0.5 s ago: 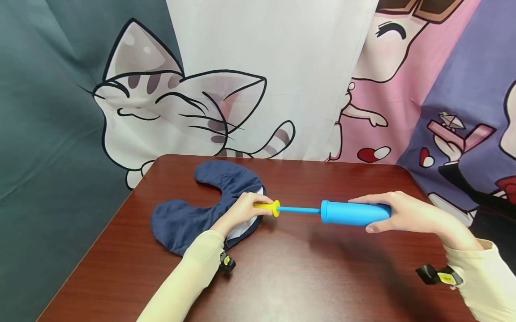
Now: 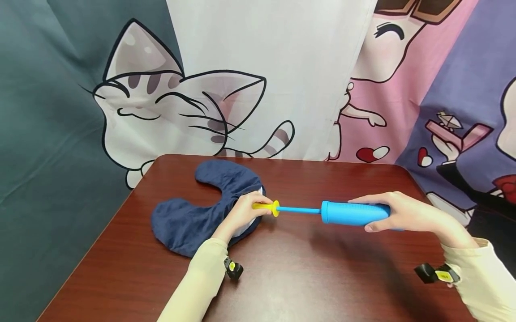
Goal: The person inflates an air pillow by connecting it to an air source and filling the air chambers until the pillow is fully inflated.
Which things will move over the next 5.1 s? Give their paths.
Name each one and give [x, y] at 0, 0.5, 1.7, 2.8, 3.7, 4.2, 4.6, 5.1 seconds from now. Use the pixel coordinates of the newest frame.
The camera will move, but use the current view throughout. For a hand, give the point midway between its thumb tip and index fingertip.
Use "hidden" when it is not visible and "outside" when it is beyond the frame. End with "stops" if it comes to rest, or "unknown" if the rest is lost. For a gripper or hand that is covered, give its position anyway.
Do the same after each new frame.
blue hand air pump with yellow nozzle: [337, 213] [327, 210] [294, 207] [322, 212] [339, 213] [320, 211] [308, 209] [294, 207]
right hand: [357, 217] [342, 214] [301, 211] [337, 216] [358, 215] [333, 213] [317, 212] [300, 210]

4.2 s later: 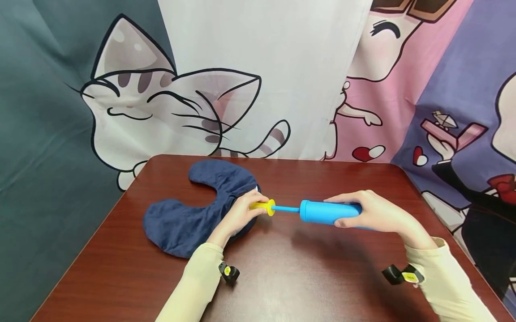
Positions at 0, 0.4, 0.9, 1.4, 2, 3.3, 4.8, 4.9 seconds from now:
blue hand air pump with yellow nozzle: [317, 212] [305, 211] [290, 208] [296, 210] [322, 212] [316, 211] [299, 209] [303, 209]
right hand: [330, 215] [314, 214] [296, 212] [307, 215] [340, 217] [329, 216] [310, 213] [314, 212]

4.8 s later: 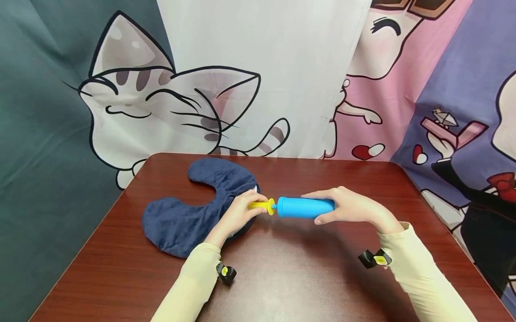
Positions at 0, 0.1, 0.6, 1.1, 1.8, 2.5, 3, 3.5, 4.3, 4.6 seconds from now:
blue hand air pump with yellow nozzle: [298, 207] [302, 208] [320, 209] [339, 208] [321, 207] [299, 206] [289, 206] [288, 208] [296, 211] [310, 212]
right hand: [309, 211] [314, 211] [338, 213] [363, 212] [337, 210] [310, 209] [297, 210] [298, 214] [308, 215] [325, 217]

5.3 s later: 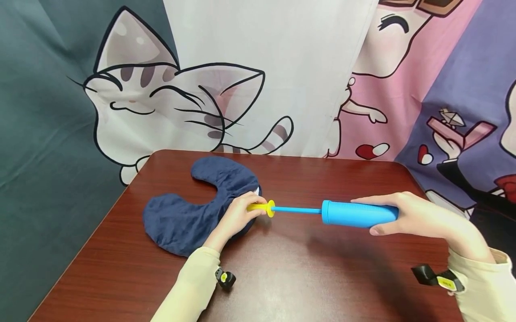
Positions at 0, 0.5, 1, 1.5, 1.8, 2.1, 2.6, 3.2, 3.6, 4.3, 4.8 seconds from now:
blue hand air pump with yellow nozzle: [339, 214] [338, 214] [330, 215] [315, 214] [307, 214] [299, 217] [290, 217] [308, 210] [324, 209] [333, 206] [315, 207]
right hand: [361, 220] [362, 221] [348, 220] [328, 218] [319, 219] [308, 222] [297, 223] [324, 213] [345, 211] [358, 208] [334, 207]

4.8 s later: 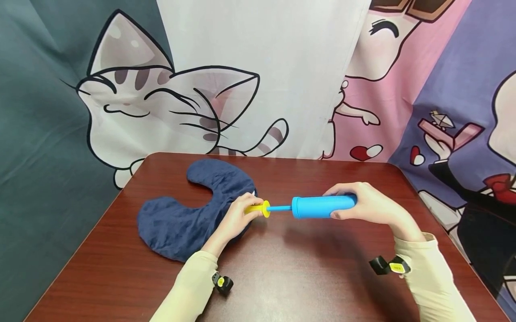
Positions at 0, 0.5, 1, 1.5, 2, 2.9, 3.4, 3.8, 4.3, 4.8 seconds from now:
blue hand air pump with yellow nozzle: [310, 207] [293, 207] [287, 210] [300, 211] [319, 210] [325, 207] [302, 210] [289, 210] [300, 210] [318, 210]
right hand: [328, 208] [305, 208] [298, 215] [314, 214] [339, 212] [345, 209] [313, 212] [298, 211] [310, 213] [334, 211]

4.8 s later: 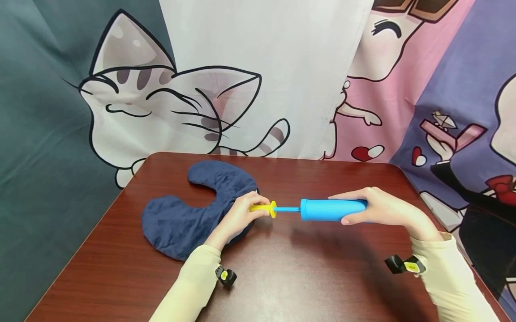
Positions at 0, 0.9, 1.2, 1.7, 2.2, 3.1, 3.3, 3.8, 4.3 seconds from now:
blue hand air pump with yellow nozzle: [319, 210] [335, 209] [322, 209] [304, 209] [291, 210] [315, 212] [322, 212] [339, 212] [328, 215]
right hand: [336, 212] [356, 210] [342, 211] [315, 210] [299, 214] [332, 215] [342, 214] [363, 215] [347, 216]

